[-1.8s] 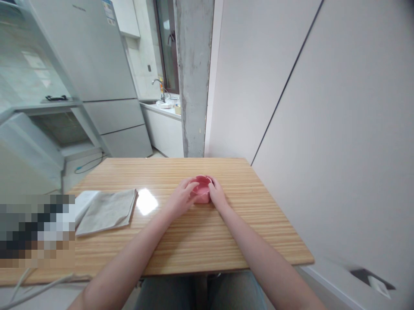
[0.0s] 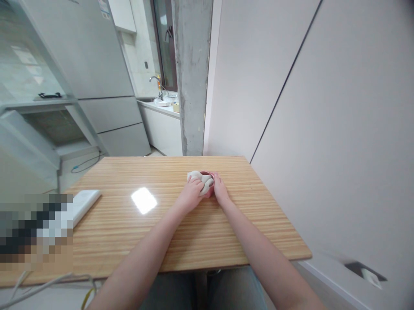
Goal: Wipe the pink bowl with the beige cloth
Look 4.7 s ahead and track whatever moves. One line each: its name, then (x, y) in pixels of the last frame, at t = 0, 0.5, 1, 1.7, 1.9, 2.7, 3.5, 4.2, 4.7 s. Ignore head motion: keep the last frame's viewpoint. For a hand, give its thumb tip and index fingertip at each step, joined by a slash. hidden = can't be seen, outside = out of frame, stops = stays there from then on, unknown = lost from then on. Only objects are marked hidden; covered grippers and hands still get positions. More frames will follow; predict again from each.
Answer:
pink bowl: (206, 184) (205, 181) (207, 179) (208, 180) (209, 178) (210, 182) (210, 180) (210, 177) (208, 176)
beige cloth: (202, 181) (199, 181) (199, 181) (201, 182) (199, 180) (202, 180) (202, 172) (200, 176) (202, 178)
right hand: (215, 173)/(208, 173) (209, 176)/(213, 168) (207, 177)/(214, 169) (210, 177)/(219, 165) (208, 178)/(217, 168) (209, 176)/(213, 172) (212, 174)/(213, 170) (209, 176)/(215, 169) (212, 174)/(214, 170)

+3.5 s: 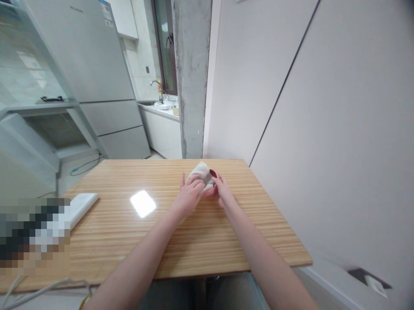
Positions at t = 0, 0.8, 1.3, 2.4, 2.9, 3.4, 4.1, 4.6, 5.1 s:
pink bowl: (209, 183) (209, 180) (208, 179) (210, 185) (213, 186) (207, 178) (211, 184) (208, 191) (212, 192)
beige cloth: (201, 176) (199, 180) (201, 182) (202, 185) (202, 180) (197, 179) (202, 178) (200, 179) (201, 181)
left hand: (204, 192)/(206, 192) (208, 193)/(209, 193) (208, 195)/(209, 197) (208, 198)/(208, 202) (204, 194)/(206, 197) (203, 194)/(208, 194) (204, 193)/(211, 185) (201, 192)/(204, 189) (205, 197)/(207, 195)
right hand: (212, 177)/(213, 173) (208, 179)/(215, 172) (212, 177)/(213, 173) (209, 177)/(207, 176) (210, 176)/(211, 171) (210, 176)/(211, 172) (213, 178)/(216, 174) (208, 179)/(205, 176) (209, 179)/(204, 177)

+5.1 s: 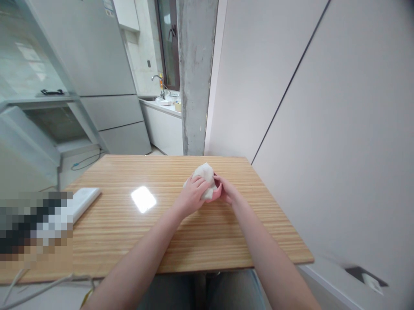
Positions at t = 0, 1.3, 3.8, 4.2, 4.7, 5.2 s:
pink bowl: (214, 189) hidden (211, 185) (212, 182) (211, 187) (206, 193)

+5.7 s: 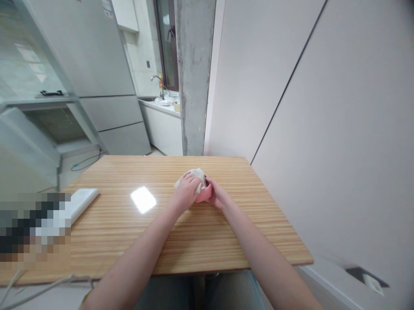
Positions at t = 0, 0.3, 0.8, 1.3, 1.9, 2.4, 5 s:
pink bowl: (203, 191) (206, 187) (201, 189) (201, 185) (201, 177) (200, 181) (202, 187)
beige cloth: (195, 178) (198, 173) (199, 177) (183, 170) (189, 167) (190, 166) (194, 171)
left hand: (200, 187)/(203, 189) (205, 187)/(205, 188) (193, 178)/(196, 179) (176, 169)/(181, 165) (187, 172)/(190, 162) (191, 175)/(191, 167) (196, 177)/(198, 170)
right hand: (204, 179)/(200, 178) (207, 181)/(206, 174) (204, 185)/(200, 179) (208, 181)/(203, 178) (207, 176)/(208, 171) (207, 173)/(206, 173) (208, 175)/(205, 175)

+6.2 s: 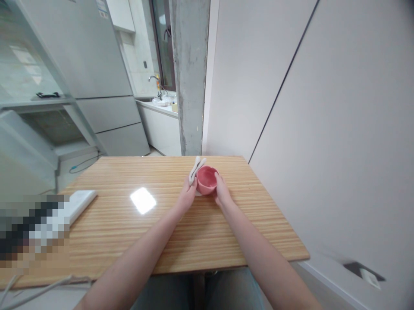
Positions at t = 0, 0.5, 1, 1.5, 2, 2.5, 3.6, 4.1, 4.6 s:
pink bowl: (206, 180) (200, 185) (200, 183) (203, 183) (200, 184) (202, 188) (201, 182) (204, 178) (203, 179)
beige cloth: (195, 170) (192, 170) (189, 170) (194, 171) (190, 169) (194, 171) (190, 168) (190, 174) (190, 180)
right hand: (213, 173)/(211, 173) (204, 176)/(202, 175) (205, 175)/(203, 175) (209, 174)/(206, 173) (207, 174)/(204, 173) (203, 178)/(203, 176) (208, 175)/(207, 172) (211, 173)/(210, 171) (209, 174)/(211, 172)

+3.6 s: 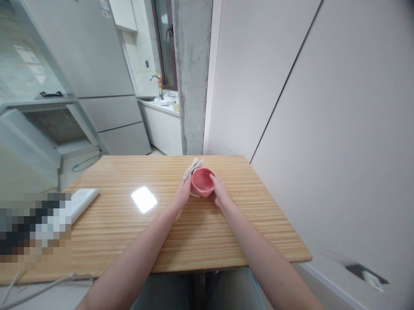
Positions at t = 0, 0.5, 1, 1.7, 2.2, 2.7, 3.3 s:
beige cloth: (192, 168) (192, 174) (192, 179) (195, 191) (189, 184) (194, 190) hidden

